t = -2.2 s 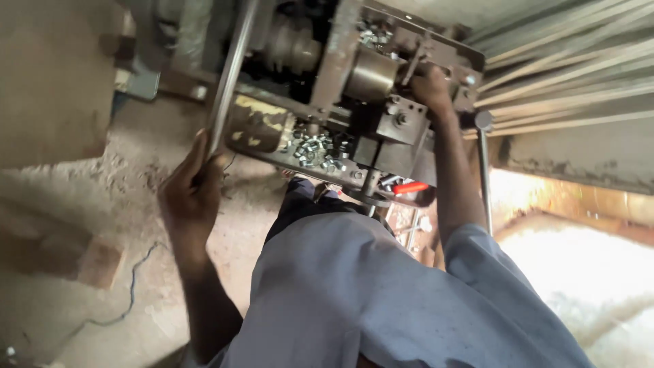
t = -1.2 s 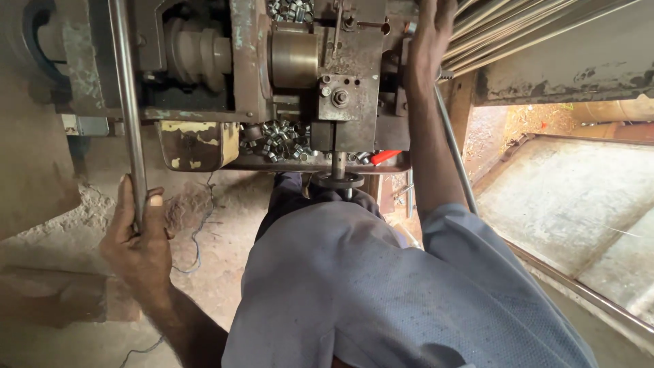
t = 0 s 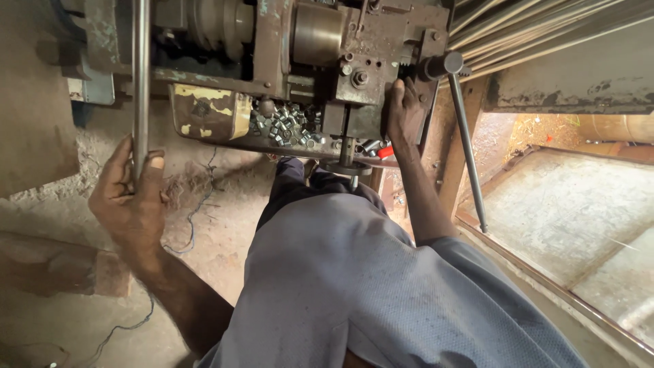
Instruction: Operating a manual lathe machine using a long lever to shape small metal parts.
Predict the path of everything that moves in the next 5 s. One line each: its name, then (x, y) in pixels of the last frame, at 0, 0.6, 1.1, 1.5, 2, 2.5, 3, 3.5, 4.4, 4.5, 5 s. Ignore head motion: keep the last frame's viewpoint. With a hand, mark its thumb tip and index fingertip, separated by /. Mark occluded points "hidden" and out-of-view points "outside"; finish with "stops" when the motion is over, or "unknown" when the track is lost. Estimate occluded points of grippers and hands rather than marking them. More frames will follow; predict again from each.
long steel lever with ball end: (141, 61) (125, 68) (124, 104) (138, 120) (139, 115) (141, 111) (142, 106) (121, 85) stops
dark feed lever with round hub: (466, 143) (453, 81) (453, 70) (451, 59) (456, 39) (456, 37) (446, 69) (437, 82) (434, 79) (434, 77) (435, 63)
left hand: (157, 159)/(132, 136) (151, 159)/(124, 136) (152, 155)/(119, 132) (140, 164)/(145, 148) (151, 143)/(156, 137) unknown
right hand: (399, 83)/(396, 86) (427, 89)/(456, 83) (433, 77)/(448, 85) (429, 69)/(448, 80) (441, 49)/(455, 55) (442, 48)/(458, 57) (431, 74)/(447, 77) (430, 87)/(465, 44) (425, 79)/(459, 41) (427, 80)/(456, 41) (420, 69)/(431, 50)

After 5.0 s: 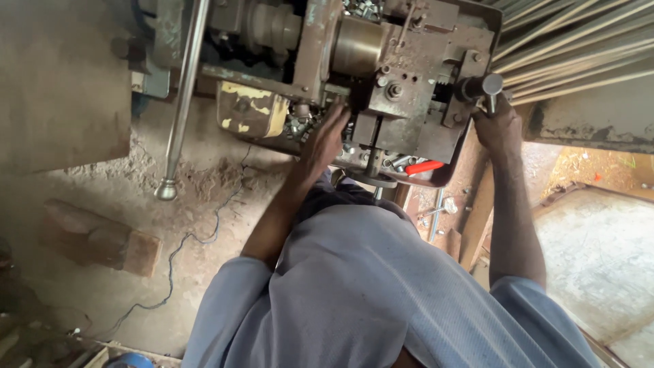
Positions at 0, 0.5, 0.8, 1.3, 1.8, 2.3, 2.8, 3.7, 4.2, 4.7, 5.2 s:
long steel lever with ball end: (188, 72) (188, 72) (188, 72) (188, 72) (188, 72) (188, 72) (188, 72) (188, 72) (188, 72) (217, 58) (206, 41)
dark feed lever with round hub: (492, 106) (492, 88) (494, 86) (497, 91) (493, 83) (497, 89) (499, 86) (492, 82) (499, 84) (506, 102) (493, 114)
left hand: (332, 128)/(345, 110) (291, 258)/(289, 257) (279, 242)/(282, 232) (260, 196)/(311, 167) (346, 186)/(336, 190) (282, 294)/(293, 304) (298, 250)/(313, 249) (277, 232)/(279, 237) (137, 175)/(128, 161) (210, 152)/(189, 152) (184, 147)/(173, 137)
right hand: (475, 110)/(489, 93) (462, 93)/(479, 88) (462, 92)/(479, 85) (465, 94)/(482, 92) (469, 88)/(487, 97) (475, 91)/(483, 96) (472, 90)/(482, 93) (464, 89)/(483, 84) (472, 90)/(492, 98) (477, 101)/(486, 99) (475, 112)/(504, 99)

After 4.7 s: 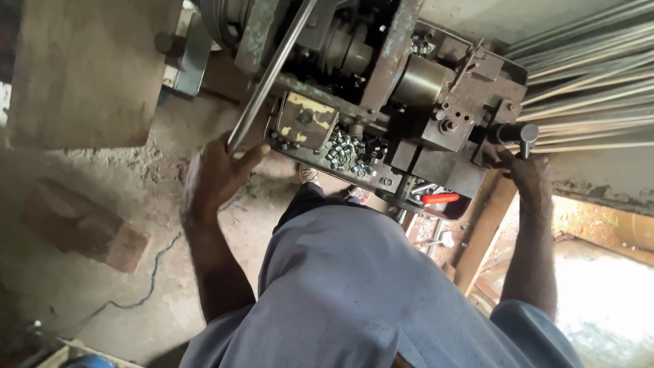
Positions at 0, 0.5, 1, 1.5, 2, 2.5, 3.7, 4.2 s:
long steel lever with ball end: (276, 63) (270, 39) (255, 41) (265, 44) (273, 38) (273, 43) (265, 35) (250, 34)
dark feed lever with round hub: (524, 152) (511, 161) (512, 160) (513, 159) (513, 157) (515, 156) (510, 141) (507, 139)
left hand: (264, 149)/(239, 145) (243, 140)/(230, 129) (233, 143)/(223, 132) (237, 146)/(220, 149) (239, 138)/(220, 148) (241, 140)/(219, 152) (226, 135)/(224, 135) (218, 134)/(213, 124)
right hand: (499, 147)/(505, 146) (495, 156)/(521, 149) (511, 166)/(513, 174) (507, 162)/(514, 174) (504, 155)/(516, 171) (510, 158)/(514, 173) (491, 139)/(504, 149) (511, 128)/(497, 146)

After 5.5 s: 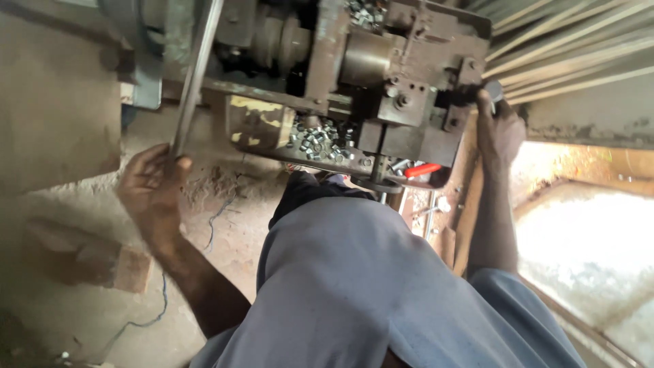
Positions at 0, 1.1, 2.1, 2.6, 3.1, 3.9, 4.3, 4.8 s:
long steel lever with ball end: (198, 66) (204, 60) (195, 68) (166, 60) (150, 52) (168, 57) (154, 64) (160, 59)
dark feed lever with round hub: (495, 107) (495, 190) (506, 189) (499, 191) (502, 175) stops
black handwheel with crank handle: (376, 185) (376, 185) (376, 185) (376, 185) (376, 185) (371, 199) (368, 210) (379, 193)
left hand: (189, 162)/(173, 146) (142, 169)/(149, 167) (110, 172)/(124, 167) (48, 174)/(59, 159) (25, 164)/(42, 152) (21, 154)/(46, 157) (11, 178)/(10, 154) (3, 160)/(29, 153)
right hand: (483, 91)/(490, 104) (476, 96)/(483, 119) (482, 97)/(489, 116) (474, 101)/(482, 121) (468, 136)/(474, 146) (356, 195)/(362, 196) (343, 210)/(348, 202) (380, 216)/(371, 219)

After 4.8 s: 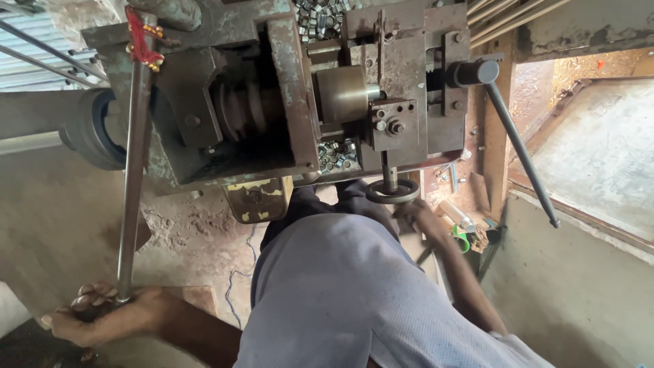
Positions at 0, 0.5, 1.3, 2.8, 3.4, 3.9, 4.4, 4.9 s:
left hand: (56, 325)/(72, 302) (57, 321)/(79, 305) (60, 319)/(77, 302) (57, 319)/(77, 304) (63, 318)/(78, 298) (103, 310)/(82, 297) (100, 318)/(63, 301) (60, 320)/(76, 298)
right hand: (401, 211)/(393, 214) (376, 206)/(371, 212) (384, 205)/(381, 211) (438, 177)/(416, 202) (379, 190)/(375, 193) (390, 196)/(383, 189) (392, 205)/(388, 201) (417, 187)/(401, 194)

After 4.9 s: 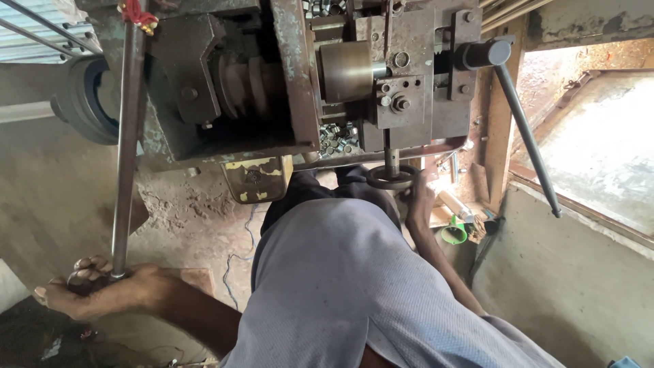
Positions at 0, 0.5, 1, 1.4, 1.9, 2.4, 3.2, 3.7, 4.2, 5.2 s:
left hand: (51, 296)/(67, 275) (54, 294)/(71, 271) (60, 295)/(60, 271) (73, 302)/(65, 270) (72, 304)/(41, 280) (49, 296)/(57, 272) (58, 297)/(64, 272) (65, 296)/(61, 270) (48, 291)/(53, 269) (46, 296)/(64, 273)
right hand: (418, 175)/(401, 182) (439, 169)/(418, 192) (374, 175)/(372, 177) (387, 196)/(378, 190) (372, 190)/(370, 189) (402, 179)/(391, 184) (408, 177)/(395, 191) (396, 190)/(385, 192) (370, 189)/(368, 189) (401, 185)/(394, 187)

